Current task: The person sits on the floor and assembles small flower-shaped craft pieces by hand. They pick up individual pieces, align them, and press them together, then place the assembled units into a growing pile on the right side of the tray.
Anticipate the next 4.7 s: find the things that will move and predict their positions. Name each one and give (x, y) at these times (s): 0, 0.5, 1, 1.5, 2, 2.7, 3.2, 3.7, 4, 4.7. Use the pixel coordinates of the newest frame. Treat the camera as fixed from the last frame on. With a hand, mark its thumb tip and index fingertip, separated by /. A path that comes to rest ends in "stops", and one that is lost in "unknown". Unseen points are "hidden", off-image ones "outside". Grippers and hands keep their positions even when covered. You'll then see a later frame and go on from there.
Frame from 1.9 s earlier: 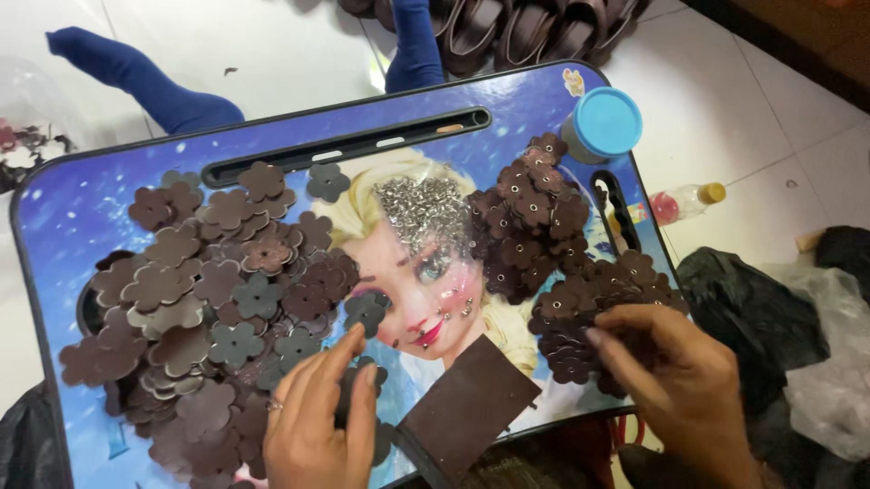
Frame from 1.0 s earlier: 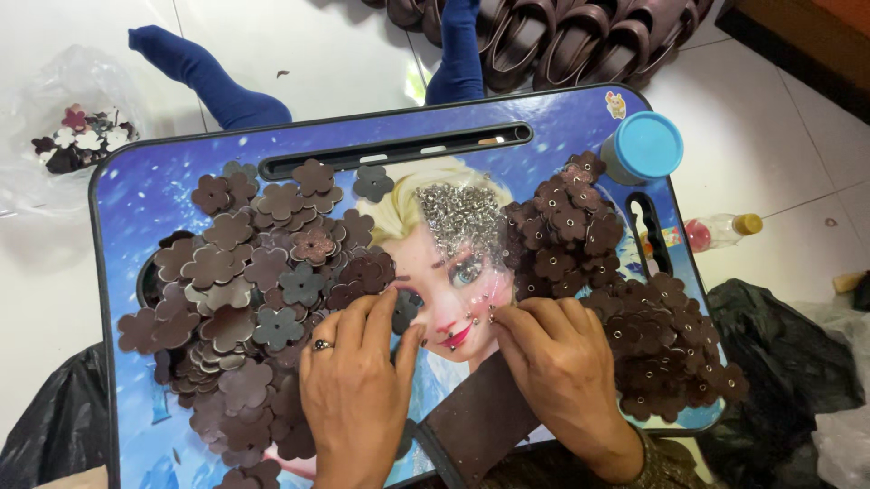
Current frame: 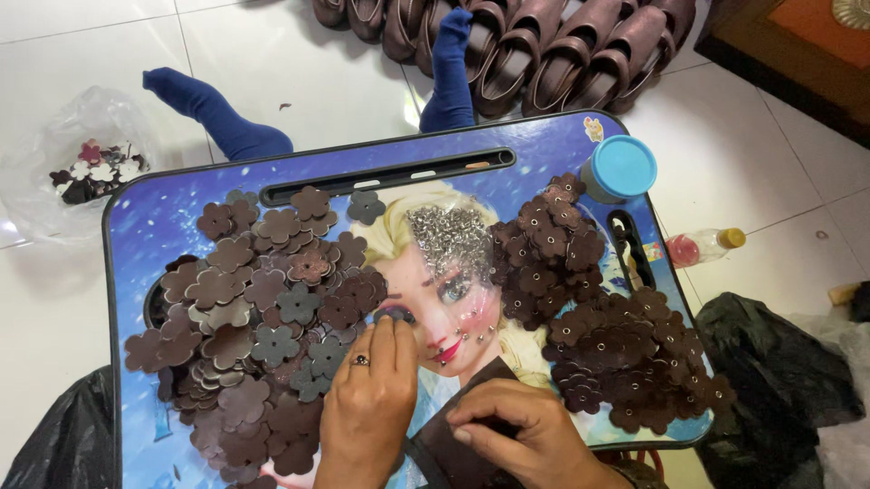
dark leather flower piece: (394, 315) (437, 387) (468, 402) (476, 398) (469, 411) (472, 411) (481, 416) (485, 415) (476, 422) (492, 431)
left hand: (415, 342)/(398, 329) (411, 389)/(420, 375) (443, 412)/(441, 394) (485, 424)/(473, 396) (453, 404)/(454, 398) (454, 405)/(461, 398) (466, 425)/(466, 412) (473, 429)/(467, 399) (466, 424)/(460, 388) (454, 430)/(429, 385)
right hand: (465, 435)/(461, 422) (493, 442)/(487, 431) (496, 427)/(495, 413) (528, 419)/(527, 405) (493, 451)/(495, 440) (493, 430)/(490, 419) (491, 427)/(498, 397) (491, 433)/(488, 390) (495, 427)/(485, 381) (508, 432)/(527, 433)

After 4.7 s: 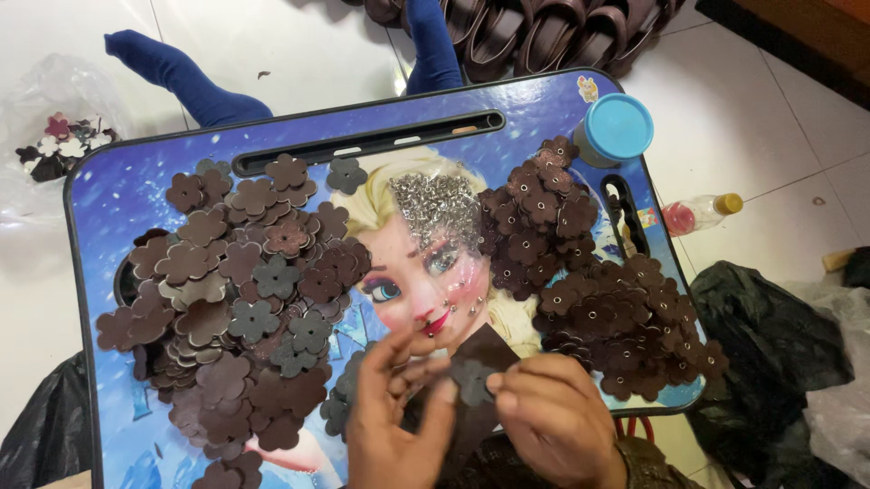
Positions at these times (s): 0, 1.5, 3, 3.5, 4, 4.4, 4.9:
dark leather flower piece: (473, 382) (475, 429) hidden hidden hidden hidden hidden
left hand: (439, 388)/(413, 344) (462, 442)/(417, 372) outside outside/(341, 463) outside/(394, 463) outside/(412, 465) outside
right hand: (491, 385)/(509, 382) (495, 439)/(498, 420) (428, 426)/(429, 410) (455, 469)/(450, 451) outside outside outside

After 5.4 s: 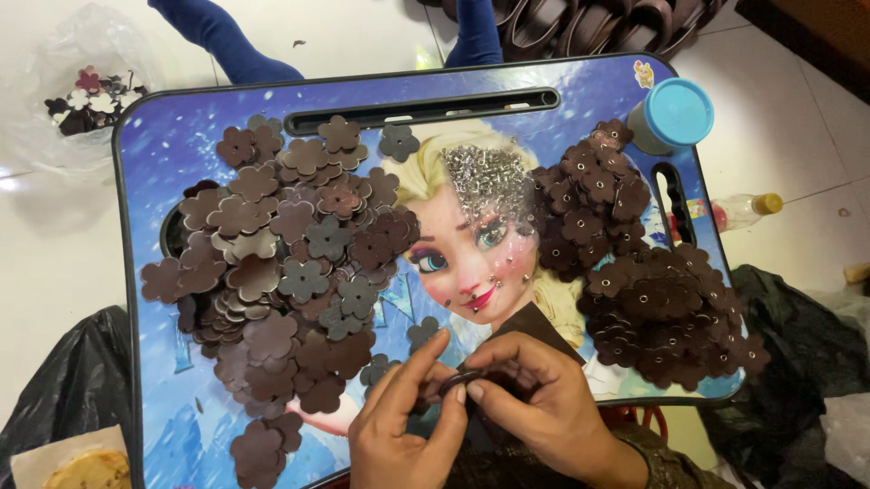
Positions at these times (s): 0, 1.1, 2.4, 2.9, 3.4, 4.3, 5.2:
dark leather flower piece: hidden hidden hidden hidden hidden (526, 440) (561, 446)
left hand: (455, 397)/(442, 332) (449, 440)/(454, 401) (352, 432)/(347, 411) (405, 454)/(400, 430) (440, 487)/(454, 440) (511, 466)/(500, 410) (531, 469)/(548, 428)
right hand: (479, 393)/(473, 366) (547, 476)/(532, 444) (624, 404)/(638, 380) (591, 339)/(596, 324) (592, 351)/(602, 339) (574, 475)/(575, 461) (577, 471)/(584, 433)

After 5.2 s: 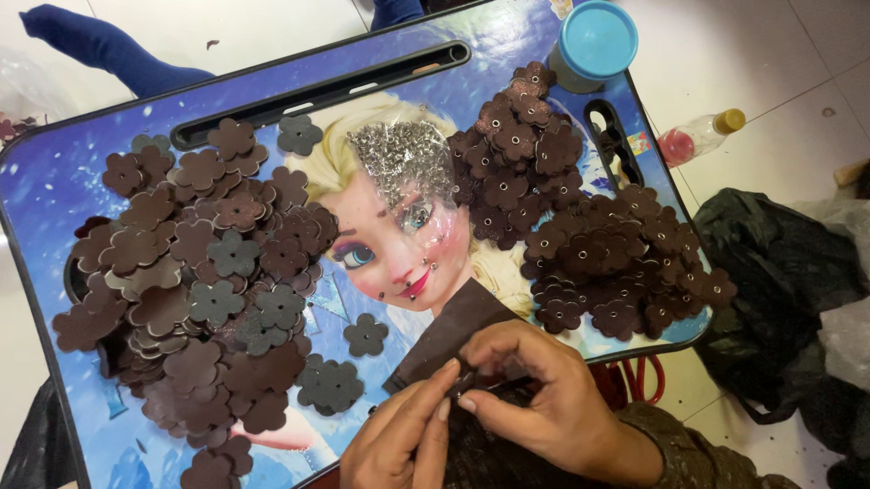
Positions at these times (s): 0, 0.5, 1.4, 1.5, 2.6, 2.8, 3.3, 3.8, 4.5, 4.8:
dark leather flower piece: (461, 380) (462, 389) (440, 429) (438, 430) hidden hidden hidden hidden hidden hidden
dark leather flower piece: (366, 334) (366, 334) (366, 334) (366, 334) (366, 334) (381, 340) (385, 344) (408, 360) (451, 366) (459, 369)
left hand: (443, 405)/(450, 367) (459, 405)/(448, 358) (435, 424)/(419, 377) (432, 424)/(419, 373) (356, 364)/(333, 337) (383, 361)/(364, 335) (390, 349)/(378, 329) (388, 372)/(386, 347) (439, 384)/(378, 327) (449, 392)/(397, 332)
right hand: (472, 398)/(475, 365) (481, 399)/(476, 381) (482, 432)/(477, 413) (484, 434)/(479, 416) (458, 288)/(463, 270) (451, 285)/(458, 274) (448, 285)/(452, 270) (502, 352)/(496, 338) (486, 390)/(485, 373) (478, 390)/(476, 372)

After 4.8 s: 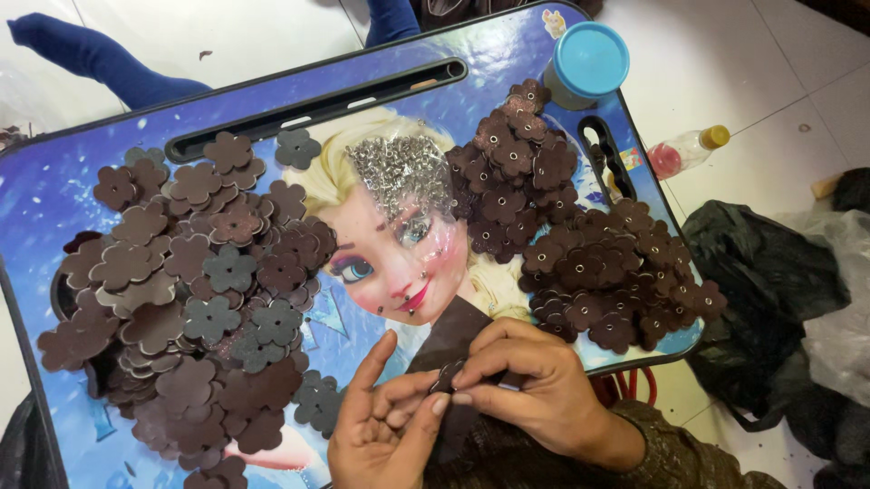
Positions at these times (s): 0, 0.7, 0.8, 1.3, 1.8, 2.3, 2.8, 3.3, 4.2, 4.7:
dark leather flower piece: (447, 379) (457, 398) (455, 392) (480, 420) (503, 458) (487, 456) (475, 426) (465, 405) (458, 385) (464, 362)
left hand: (438, 402)/(387, 343) (441, 411)/(392, 346) (436, 412)/(382, 346) (462, 427)/(421, 349) (480, 453)/(437, 365) (491, 471)/(438, 404) (467, 432)/(405, 355) (435, 412)/(388, 336) (446, 397)/(365, 329) (402, 363)/(367, 315)
right hand: (466, 399)/(464, 381) (472, 400)/(470, 385) (474, 399)/(473, 383) (489, 414)/(486, 395) (508, 442)/(523, 437) (501, 439)/(505, 428) (493, 422)/(487, 397) (499, 393)/(484, 361) (512, 365)/(498, 335) (500, 369)/(488, 338)

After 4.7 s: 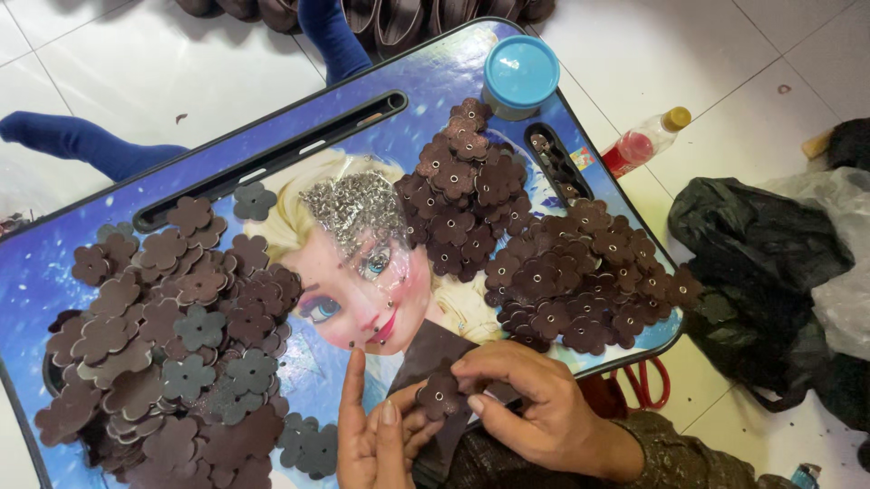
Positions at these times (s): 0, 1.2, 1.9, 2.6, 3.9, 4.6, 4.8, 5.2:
left hand: (387, 401)/(352, 354) (425, 411)/(329, 365) (440, 159)/(415, 81) (269, 461)/(243, 423) (362, 436)/(358, 412) (387, 427)/(354, 380) (386, 427)/(354, 381) (379, 424)/(346, 377)
right hand: (481, 398)/(464, 368) (481, 412)/(473, 380) (461, 417)/(455, 395) (364, 320)/(354, 308) (409, 406)/(405, 392) (392, 419)/(393, 404) (390, 422)/(386, 406) (391, 422)/(381, 406)

